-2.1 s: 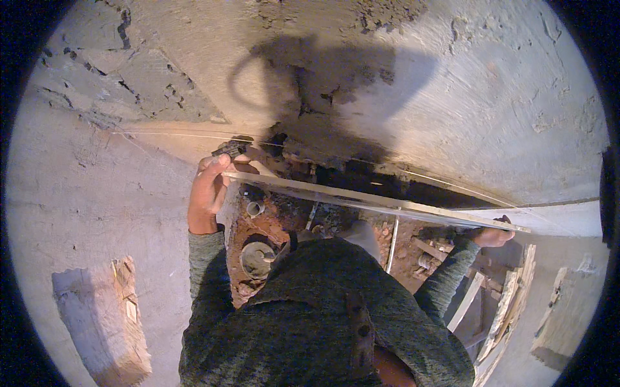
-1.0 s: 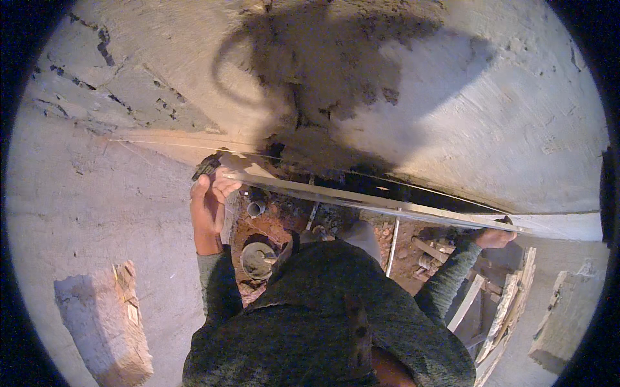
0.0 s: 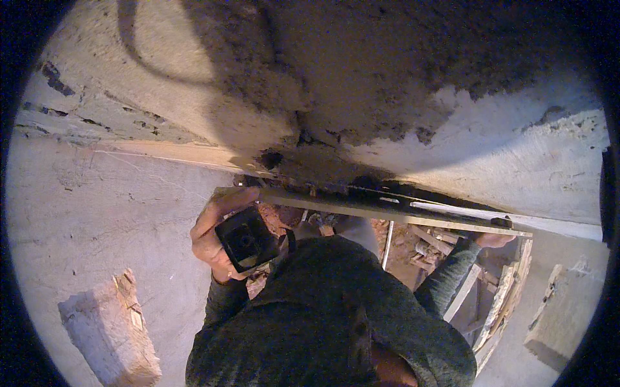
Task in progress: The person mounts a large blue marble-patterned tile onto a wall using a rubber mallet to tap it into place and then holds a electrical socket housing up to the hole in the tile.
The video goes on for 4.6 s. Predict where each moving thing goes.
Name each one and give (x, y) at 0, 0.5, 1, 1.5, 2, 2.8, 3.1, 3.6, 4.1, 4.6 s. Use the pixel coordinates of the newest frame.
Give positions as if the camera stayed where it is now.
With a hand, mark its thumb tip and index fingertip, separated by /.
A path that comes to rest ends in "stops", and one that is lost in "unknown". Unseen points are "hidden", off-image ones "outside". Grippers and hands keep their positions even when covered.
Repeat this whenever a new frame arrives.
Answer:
large blue marble-patterned tile: (368, 213) (366, 213) (373, 210) (378, 213) (413, 223) (377, 225) (374, 225) (365, 229) (364, 234) (364, 235)
black square socket housing: (247, 239) (281, 240) (295, 233) (299, 225) (299, 225) (295, 222) (285, 229) (212, 253) (192, 209) (227, 196)
left hand: (265, 224)/(245, 192) (293, 268)/(269, 196) (302, 252)/(285, 213) (309, 243)/(289, 211) (309, 236)/(288, 202) (302, 242)/(291, 204) (300, 245)/(281, 211) (230, 259)/(204, 225) (194, 229)/(195, 201) (232, 216)/(233, 197)
right hand: (500, 220)/(509, 218) (502, 216)/(510, 218) (508, 223)/(513, 222) (506, 243)/(512, 237) (308, 266)/(318, 231) (420, 231)/(437, 219) (426, 233)/(441, 223) (427, 243)/(437, 236) (419, 254)/(435, 244) (420, 254)/(434, 246)

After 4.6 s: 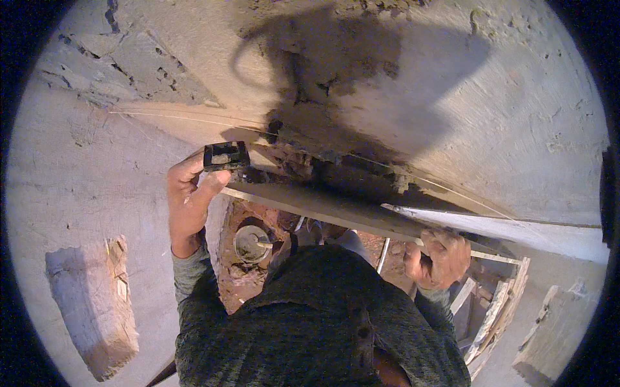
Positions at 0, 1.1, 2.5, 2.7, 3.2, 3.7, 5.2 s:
large blue marble-patterned tile: (354, 216) (351, 213) (351, 199) (351, 197) (351, 193) stops
black square socket housing: (226, 156) (254, 158) (246, 142) (246, 141) (248, 140) (249, 138) (244, 144)
left hand: (226, 173)/(231, 159) (244, 173)/(250, 166) (242, 156)/(246, 151) (241, 157)/(246, 146) (240, 158)/(246, 143) (243, 156)/(250, 139) (243, 164)/(245, 143)
right hand: (410, 242)/(424, 233) (414, 234)/(427, 227) (414, 213)/(433, 205) (413, 210)/(433, 202) stops

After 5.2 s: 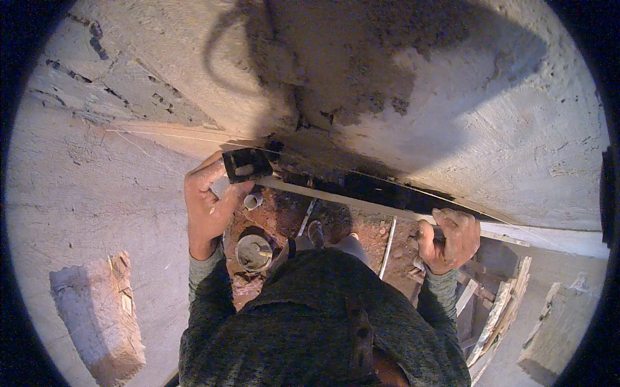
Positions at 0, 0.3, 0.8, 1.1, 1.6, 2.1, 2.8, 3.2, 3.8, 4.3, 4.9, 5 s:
large blue marble-patterned tile: (358, 205) (357, 206) (357, 210) (362, 215) (368, 224) (373, 248) (375, 269) (380, 275) (380, 270) stops
black square socket housing: (247, 164) (246, 167) (245, 170) (244, 172) (237, 178) (216, 230) (245, 287) (254, 294) (262, 296) (283, 294) (313, 271) (330, 272)
left hand: (247, 185)/(248, 164) (245, 187)/(249, 165) (246, 190)/(247, 170) (244, 193)/(248, 174) (243, 196)/(241, 178) (229, 243)/(222, 226) (255, 298)/(251, 286) (263, 304)/(259, 293) (273, 305)/(267, 293) (294, 308)/(287, 287) (321, 286)/(315, 270) (336, 284)/(331, 272)
right hand: (418, 221)/(437, 211) (417, 222)/(435, 214) (417, 227)/(435, 218) (414, 232)/(432, 224) (415, 231)/(430, 223) (409, 247)/(421, 240) (406, 254)/(418, 250) (406, 258)/(417, 253) (407, 249)/(418, 244) stops

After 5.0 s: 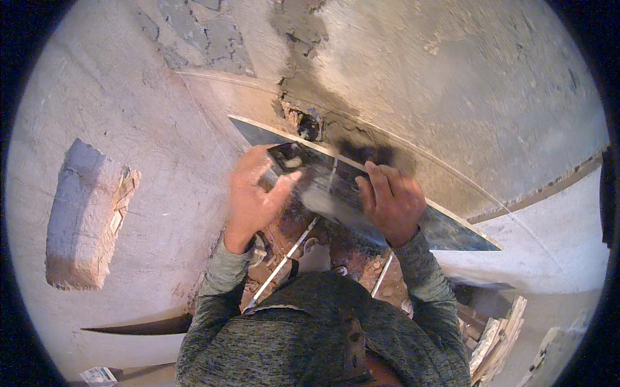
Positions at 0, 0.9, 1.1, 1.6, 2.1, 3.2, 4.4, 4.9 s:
large blue marble-patterned tile: (339, 189) (341, 182) (341, 182) (337, 182) (335, 178) stops
black square socket housing: (290, 157) (364, 161) (371, 159) stops
left hand: (293, 175)/(290, 157) (360, 181)/(346, 160) (307, 127)/(294, 121) (284, 115)/(268, 115) (287, 109)/(275, 110) (285, 108)/(273, 107) (238, 111)/(228, 108) (277, 111)/(273, 106)
right hand: (361, 180)/(369, 164) (368, 177)/(381, 154) (372, 175)/(385, 153) stops

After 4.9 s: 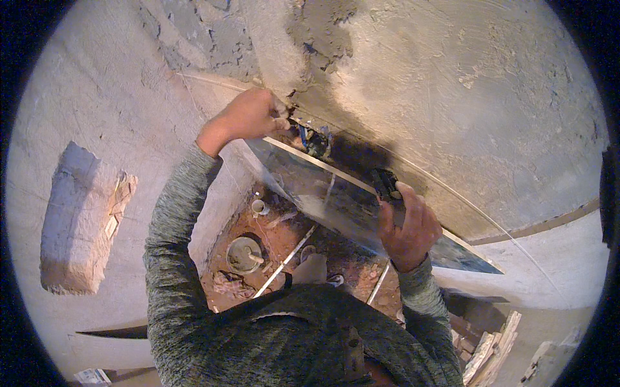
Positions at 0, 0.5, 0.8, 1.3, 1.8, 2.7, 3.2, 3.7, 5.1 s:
large blue marble-patterned tile: (344, 203) (347, 203) (348, 203) (352, 203) (358, 200) (356, 202) stops
left hand: (283, 125)/(278, 118) (298, 124)/(293, 122) (300, 124)/(295, 121) (299, 126)/(300, 121) (297, 125)/(295, 121) (290, 123)/(287, 120) (282, 121)/(280, 114) (239, 127)/(236, 118) (335, 153)/(324, 149)

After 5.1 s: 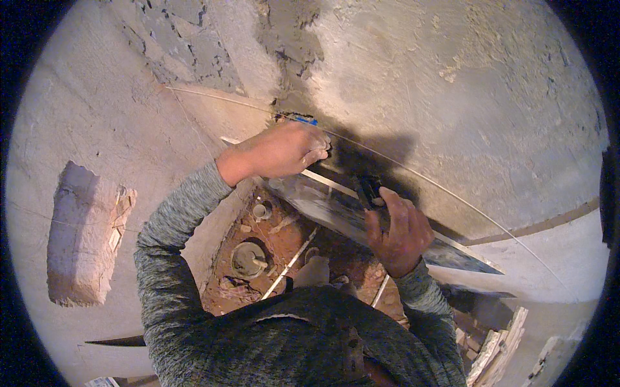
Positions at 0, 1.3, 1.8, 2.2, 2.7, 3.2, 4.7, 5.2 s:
large blue marble-patterned tile: (341, 211) (418, 234) (414, 212) (346, 181) (405, 195) (422, 232) (344, 199) (338, 185)
black square socket housing: (369, 191) (358, 170) (360, 169) (379, 184) (367, 168) (368, 157) (389, 196) (400, 192)
left hand: (323, 159)/(313, 155) (263, 134)/(269, 126) (198, 131)/(205, 118) (224, 153)/(230, 154) (266, 235)/(264, 238) (295, 206)/(294, 208) (269, 171)/(279, 167) (271, 167)/(270, 155)
right hand: (372, 209)/(386, 189) (345, 189)/(357, 174) (357, 192)/(361, 174) (381, 203)/(391, 178) (368, 186)/(382, 173) (360, 176)/(381, 162) (388, 206)/(402, 191) (392, 197)/(411, 183)

